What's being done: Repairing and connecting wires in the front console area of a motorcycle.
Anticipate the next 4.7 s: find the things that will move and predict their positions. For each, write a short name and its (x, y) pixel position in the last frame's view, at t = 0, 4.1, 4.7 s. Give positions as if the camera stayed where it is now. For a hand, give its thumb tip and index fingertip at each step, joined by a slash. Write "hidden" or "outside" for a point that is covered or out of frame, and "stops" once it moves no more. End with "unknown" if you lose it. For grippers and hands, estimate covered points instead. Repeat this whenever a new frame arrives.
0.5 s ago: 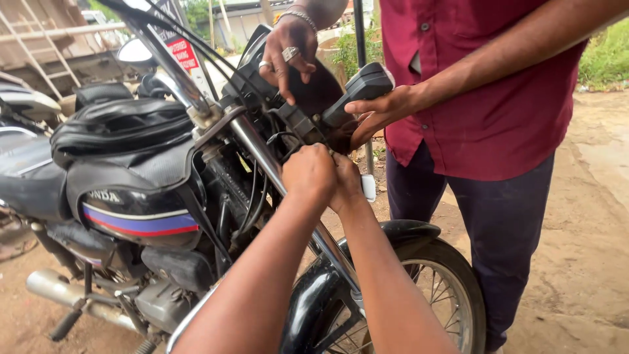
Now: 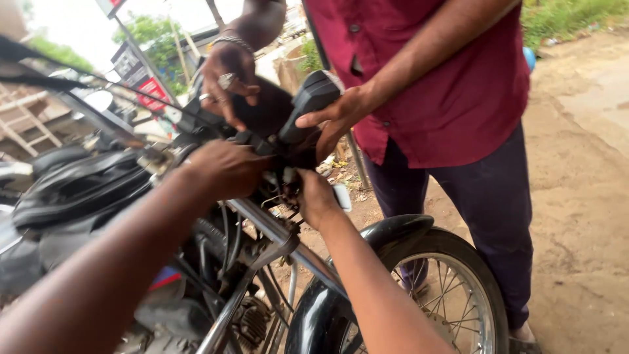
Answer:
bundle of wires with connectors: (287, 185) hidden (302, 180)
left hand: (257, 175)/(267, 170) (256, 157)/(250, 161) (282, 137)/(281, 141)
right hand: (297, 167)/(291, 170) (199, 187)/(189, 184) (316, 150)/(301, 153)

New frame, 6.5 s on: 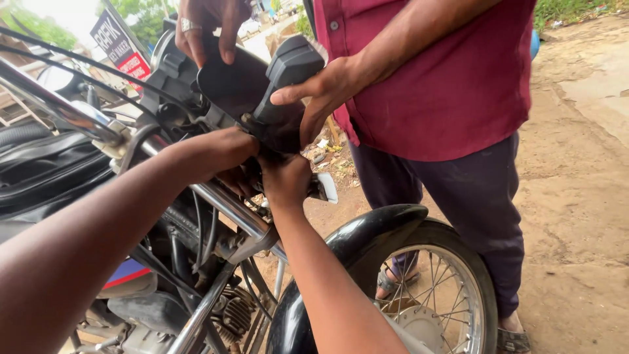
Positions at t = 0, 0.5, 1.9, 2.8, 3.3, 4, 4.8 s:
left hand: (262, 151)/(266, 165) (254, 147)/(249, 150) (259, 151)/(270, 159) (263, 160)/(266, 169) (258, 156)/(265, 166) (256, 153)/(263, 167) (260, 153)/(268, 163)
right hand: (255, 149)/(263, 149) (259, 151)/(265, 152) (267, 159)/(268, 158) (265, 170)/(271, 163) (270, 172)/(270, 168) (270, 160)/(269, 167) (269, 161)/(264, 166)

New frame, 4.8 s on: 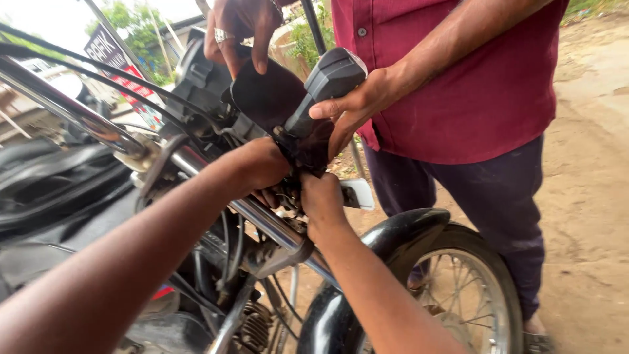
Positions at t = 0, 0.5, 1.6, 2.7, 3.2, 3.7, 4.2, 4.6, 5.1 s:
left hand: (295, 165)/(302, 174) (295, 167)/(303, 176) (316, 155)/(326, 151) (281, 174)/(288, 186) (274, 189)/(271, 194) (275, 189)/(277, 195) (278, 185)/(282, 191) (280, 186)/(279, 196) (279, 184)/(279, 198)
right hand: (300, 172)/(295, 178) (298, 170)/(292, 175) (296, 190)/(299, 181) (288, 174)/(286, 178) (282, 182)/(283, 162) (284, 178)/(281, 170) (298, 176)/(292, 161) (288, 181)/(288, 160) (286, 182)/(282, 157)

